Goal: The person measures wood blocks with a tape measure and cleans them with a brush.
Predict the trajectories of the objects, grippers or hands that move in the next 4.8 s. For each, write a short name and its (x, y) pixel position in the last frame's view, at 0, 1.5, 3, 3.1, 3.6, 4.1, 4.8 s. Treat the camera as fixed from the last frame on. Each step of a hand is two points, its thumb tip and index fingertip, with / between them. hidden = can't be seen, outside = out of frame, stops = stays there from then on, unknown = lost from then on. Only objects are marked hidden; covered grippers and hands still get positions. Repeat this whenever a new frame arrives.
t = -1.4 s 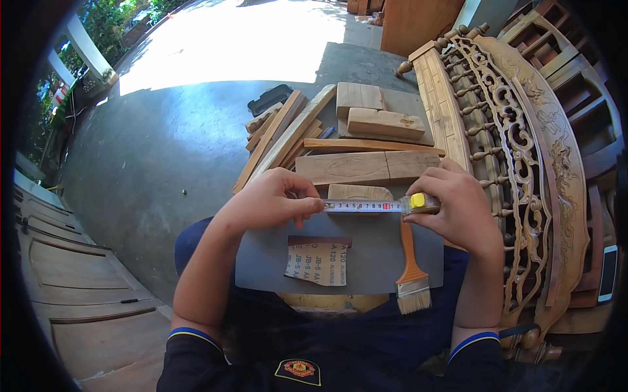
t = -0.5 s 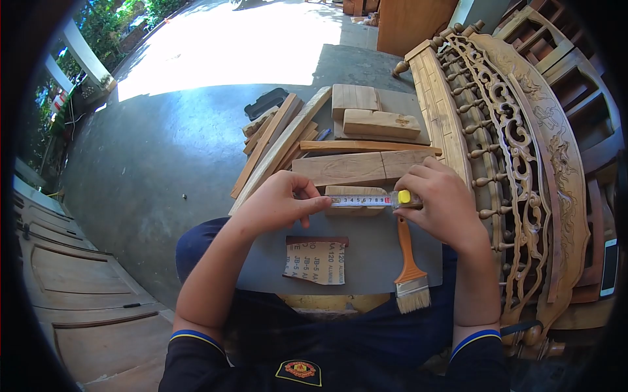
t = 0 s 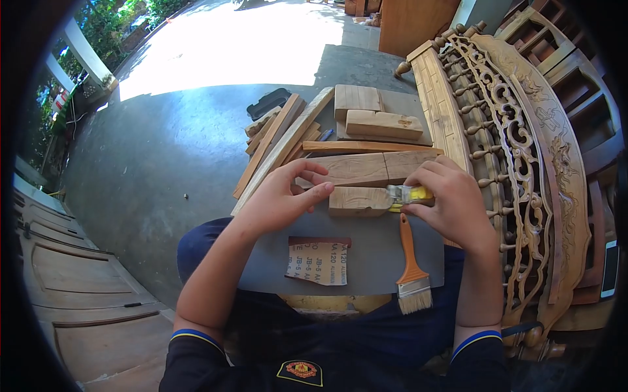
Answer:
yellow and clear tape measure: (414, 195) (375, 214) (384, 211) (384, 216) (396, 209) (394, 210) (386, 211)
left hand: (333, 187)/(324, 178) (355, 215)/(349, 219) (365, 220)/(355, 207) (365, 219)/(359, 206) (352, 214)/(344, 218) (349, 213)/(338, 220) (350, 210)/(343, 215)
right hand: (408, 209)/(414, 188) (368, 227)/(369, 203) (386, 222)/(379, 201) (384, 224)/(376, 203) (392, 224)/(389, 199) (393, 223)/(390, 201) (385, 225)/(385, 203)

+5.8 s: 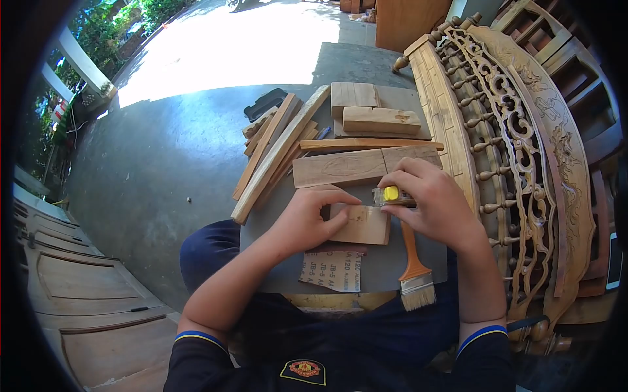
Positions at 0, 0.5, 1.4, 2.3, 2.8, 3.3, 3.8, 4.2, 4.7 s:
yellow and clear tape measure: (394, 196) (377, 208) (408, 212) (402, 208) (399, 196) (399, 196) (402, 194) (373, 214) (420, 205)
small wood block with rounded end: (360, 223) (350, 203) stops
left hand: (345, 212)/(354, 203) (353, 204)/(352, 210) (339, 219)/(325, 224) (338, 220)/(320, 225) (332, 203)/(317, 210) (330, 203)/(317, 204) (331, 186)/(323, 195) (359, 226)/(359, 224) (325, 211)/(315, 218)
right hand: (388, 209)/(389, 185) (369, 222)/(371, 197) (410, 222)/(407, 202) (404, 213)/(400, 198) (398, 206)/(395, 188) (398, 210)/(395, 190) (396, 208)/(394, 184) (363, 226)/(363, 200) (415, 219)/(416, 198)

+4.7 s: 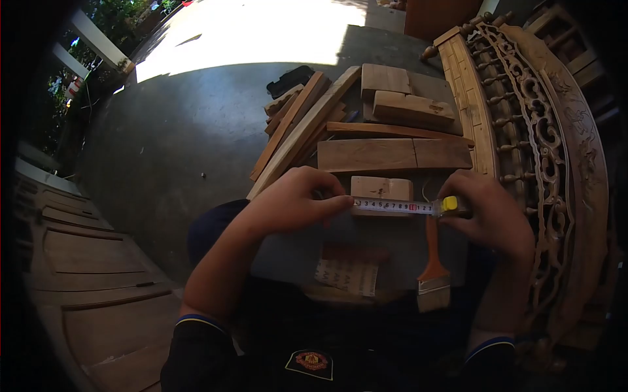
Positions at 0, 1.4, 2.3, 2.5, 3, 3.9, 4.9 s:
yellow and clear tape measure: (451, 206) (429, 210) (406, 210) (394, 208) (415, 177) (433, 180) (426, 185)
left hand: (351, 201)/(338, 208) (358, 213)/(340, 215) (373, 216)/(367, 209) (372, 209)/(366, 205) (346, 181)/(338, 186) (339, 187)/(329, 191) (348, 186)/(337, 195)
right hand: (444, 220)/(448, 198) (426, 222)/(430, 200) (399, 221)/(402, 195) (390, 216)/(388, 188) (410, 192)/(415, 165) (426, 193)/(434, 170) (420, 198)/(421, 177)

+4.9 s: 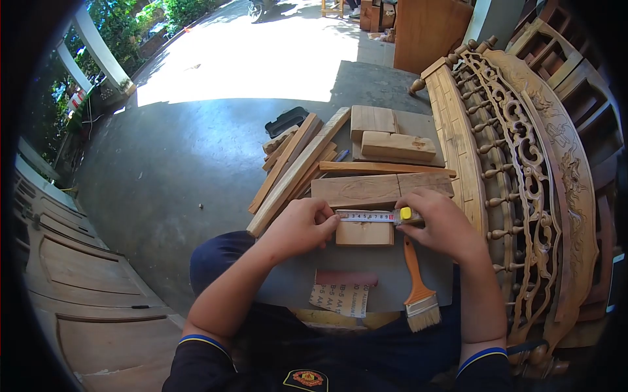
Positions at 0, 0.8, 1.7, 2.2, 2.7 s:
yellow and clear tape measure: (408, 216) (408, 215) (418, 204) (413, 206) (420, 209)
left hand: (338, 219)/(329, 227) (338, 214)/(322, 220) (379, 243)/(387, 204) (383, 248)/(381, 193) (383, 249)/(393, 201)
right hand: (404, 227)/(403, 209) (403, 228)/(404, 207) (399, 212)/(411, 188) (392, 216)/(406, 191) (398, 218)/(408, 200)

